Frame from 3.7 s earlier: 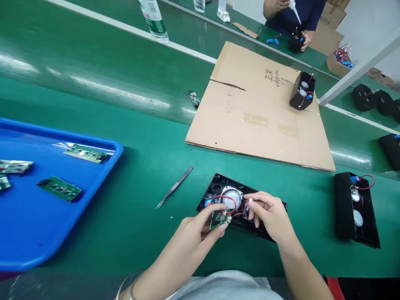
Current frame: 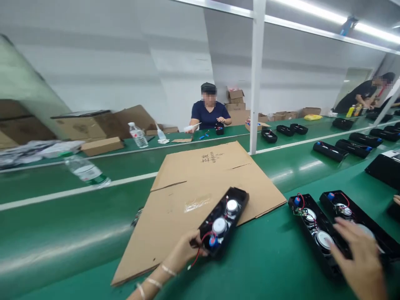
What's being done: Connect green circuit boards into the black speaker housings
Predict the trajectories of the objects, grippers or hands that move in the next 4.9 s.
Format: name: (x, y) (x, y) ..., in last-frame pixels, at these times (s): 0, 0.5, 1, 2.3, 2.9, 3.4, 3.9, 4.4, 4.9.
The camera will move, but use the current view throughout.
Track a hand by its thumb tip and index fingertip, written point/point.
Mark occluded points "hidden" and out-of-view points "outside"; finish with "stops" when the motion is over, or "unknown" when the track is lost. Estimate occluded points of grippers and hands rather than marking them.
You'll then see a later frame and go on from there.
black speaker housing: (223, 221) (213, 262) outside outside stops
green circuit board: (138, 217) (138, 217) (136, 216) outside outside outside outside outside outside
left hand: (209, 252)/(197, 249) outside/(138, 290) (141, 206)/(141, 206) outside outside outside outside outside outside

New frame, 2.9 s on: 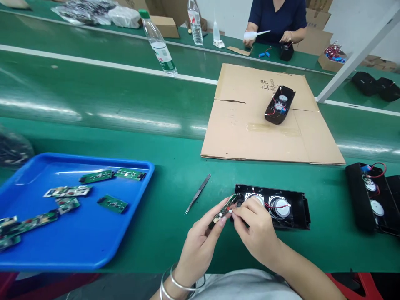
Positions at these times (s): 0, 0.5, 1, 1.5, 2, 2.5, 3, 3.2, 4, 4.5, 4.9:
green circuit board: (225, 210) (225, 210) (227, 209) (226, 213) (228, 211) (225, 211) (228, 225) (222, 227) (249, 213) (253, 214) (254, 217)
left hand: (226, 217)/(229, 198) (228, 217)/(230, 199) (226, 215)/(231, 200) (225, 212)/(227, 205) (229, 214)/(231, 205) (226, 218)/(225, 200) (235, 238)/(234, 218) (235, 236)/(232, 215) (263, 217)/(259, 204) (262, 217)/(263, 212) (259, 218)/(266, 209)
right hand: (238, 211)/(230, 221) (238, 210)/(232, 224) (236, 211)/(231, 219) (237, 212)/(235, 225) (235, 213)/(233, 221) (237, 212)/(230, 213) (242, 226)/(231, 223) (252, 227)/(244, 222) (272, 213)/(268, 214) (269, 212)/(263, 219) (266, 212)/(263, 217)

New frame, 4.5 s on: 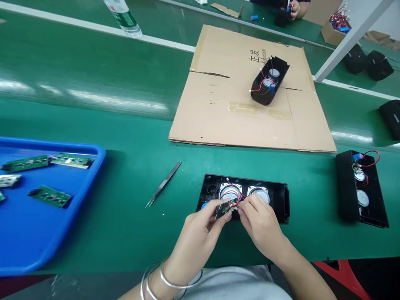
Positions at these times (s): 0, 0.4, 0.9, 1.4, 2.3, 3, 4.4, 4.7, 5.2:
black speaker housing: (244, 198) (244, 198) (244, 198) (244, 198) (244, 198) (244, 198) (243, 200) (375, 167) (397, 194)
green circuit board: (226, 208) (226, 211) (221, 214) (221, 211) (232, 200) (231, 205) (230, 212) (364, 183) hidden
left hand: (231, 214)/(234, 207) (229, 215)/(238, 204) (228, 219)/(230, 213) (226, 218)/(225, 215) (237, 209)/(235, 209) (237, 206)/(239, 207) (216, 210)/(213, 182) (251, 124)/(242, 111) (283, 97)/(263, 74)
right hand: (241, 208)/(237, 214) (238, 208)/(237, 212) (245, 196)/(241, 195) (250, 199)/(244, 201) (246, 205)/(244, 213) (246, 209)/(241, 221) (266, 218)/(265, 196) (366, 199)/outside (387, 199)/outside

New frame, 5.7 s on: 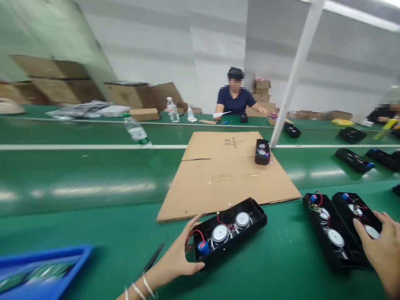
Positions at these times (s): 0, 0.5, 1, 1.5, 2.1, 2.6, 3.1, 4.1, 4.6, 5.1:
black speaker housing: (227, 231) (226, 269) (222, 265) stops
green circuit board: outside outside outside outside outside outside outside (203, 275) (206, 275) (205, 282)
left hand: (201, 262)/(200, 216) outside/(176, 247) outside outside/(153, 284) outside/(172, 297) outside/(181, 287) outside/(201, 275) (202, 283)/(203, 264) (202, 282)/(205, 264) (202, 286)/(208, 269)
right hand: (352, 218)/(364, 207) (179, 295)/(175, 270) (181, 256)/(190, 243) (170, 291)/outside outside (195, 278)/(193, 272) (198, 294)/(192, 294) (225, 262)/(221, 264) (216, 269)/(217, 283) (217, 270)/(219, 287)

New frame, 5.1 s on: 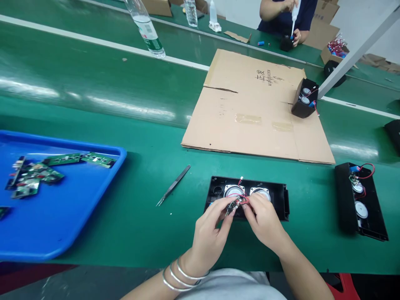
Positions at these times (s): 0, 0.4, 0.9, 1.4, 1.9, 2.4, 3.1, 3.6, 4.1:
black speaker housing: (248, 198) (248, 198) (248, 198) (248, 198) (248, 198) (248, 198) (248, 198) (316, 188) hidden
black speaker housing: (286, 43) (286, 43) (286, 43) (286, 43) (286, 43) (286, 43) (286, 43) (286, 43) (259, 105)
green circuit board: (232, 207) (231, 210) (226, 212) (237, 204) (236, 199) (233, 201) (232, 200) (289, 210) hidden
left hand: (231, 210)/(237, 200) (231, 212)/(239, 202) (225, 217)/(229, 205) (237, 209)/(238, 197) (235, 205)/(232, 194) (235, 205)/(233, 194) (234, 204)/(236, 194) (249, 114)/(244, 104) (256, 116)/(254, 118)
right hand: (244, 202)/(243, 214) (242, 207)/(239, 202) (246, 179)/(241, 180) (259, 216)/(254, 219) (254, 206)/(245, 203) (246, 202)/(243, 205) (242, 205)/(245, 190) (321, 215)/(352, 191) unknown

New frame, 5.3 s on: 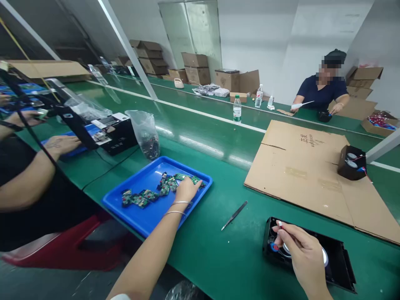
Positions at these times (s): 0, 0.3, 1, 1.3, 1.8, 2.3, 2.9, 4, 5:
green circuit board: (196, 181) (189, 182) (275, 239) (273, 236) (273, 245) (267, 244) (274, 226) (282, 237) (285, 265)
left hand: (200, 177)/(196, 178) (198, 177)/(195, 178) (276, 244)/(276, 239) (273, 239)/(273, 246) (269, 257)/(271, 230) (272, 249)/(274, 242) (264, 231)/(257, 232) (275, 255)/(274, 249) (284, 276)/(282, 268)
right hand: (281, 230)/(273, 226) (288, 234)/(282, 226) (278, 243)/(273, 249) (277, 245)/(272, 241) (274, 247)/(269, 254) (275, 247)/(269, 251) (290, 242)/(283, 239) (283, 247)/(275, 246) (303, 278)/(294, 266)

